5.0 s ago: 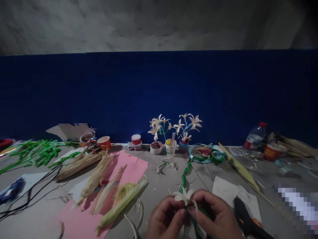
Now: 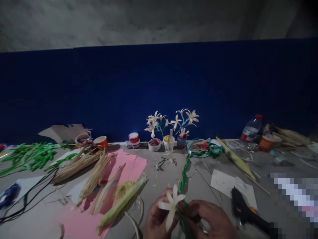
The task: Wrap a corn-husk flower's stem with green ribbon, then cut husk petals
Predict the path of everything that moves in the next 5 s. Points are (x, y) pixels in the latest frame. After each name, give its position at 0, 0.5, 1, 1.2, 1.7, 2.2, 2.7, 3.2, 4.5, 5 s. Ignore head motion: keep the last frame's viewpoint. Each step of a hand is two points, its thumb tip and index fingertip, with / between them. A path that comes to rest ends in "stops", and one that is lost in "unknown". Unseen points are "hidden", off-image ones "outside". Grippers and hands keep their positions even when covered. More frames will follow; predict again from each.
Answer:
white corn-husk flower: hidden (176, 202) (179, 198) (181, 197) (187, 197) (192, 200) (200, 210) (199, 201) (189, 190) (190, 184)
green ribbon: hidden (182, 180) (180, 177) (179, 176) (177, 178) (176, 177) (173, 178) (172, 177) (174, 175) (174, 175)

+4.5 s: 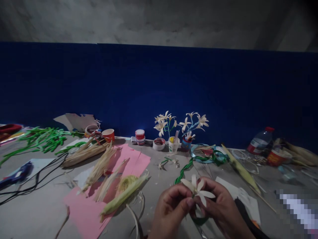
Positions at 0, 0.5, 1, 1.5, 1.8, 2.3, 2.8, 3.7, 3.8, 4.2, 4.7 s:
white corn-husk flower: (196, 192) (197, 186) (196, 188) (195, 187) (192, 188) (187, 192) (187, 191) (186, 195) stops
green ribbon: (182, 175) (182, 175) (182, 177) (185, 173) (186, 170) (188, 173) (191, 173) (191, 174) stops
left hand: (194, 199)/(193, 203) (193, 199)/(193, 203) (195, 201)/(197, 203) (194, 199)/(190, 193) (191, 193)/(187, 192) (192, 197)/(193, 193) (190, 197)/(192, 188) (192, 197)/(194, 191) (192, 199)/(193, 192) (189, 203)/(185, 193) (190, 199)/(188, 189)
right hand: (196, 199)/(201, 200) (196, 190)/(200, 198) (195, 192)/(197, 201) (197, 195)/(203, 207) (194, 191)/(201, 206) (186, 196)/(196, 204) (189, 192)/(193, 201) (190, 199)/(194, 206) (188, 199)/(194, 204) (185, 204)/(194, 199) (186, 199)/(191, 202)

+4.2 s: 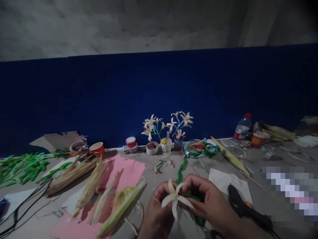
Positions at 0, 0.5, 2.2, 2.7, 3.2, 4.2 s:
white corn-husk flower: (176, 197) (175, 195) (173, 191) (169, 195) (175, 197) (183, 190)
green ribbon: (180, 173) (181, 173) (185, 178) (186, 176) (187, 175) (189, 174)
left hand: (181, 201)/(177, 193) (180, 197)/(179, 188) (171, 194)/(177, 195) (171, 196)/(175, 198) unknown

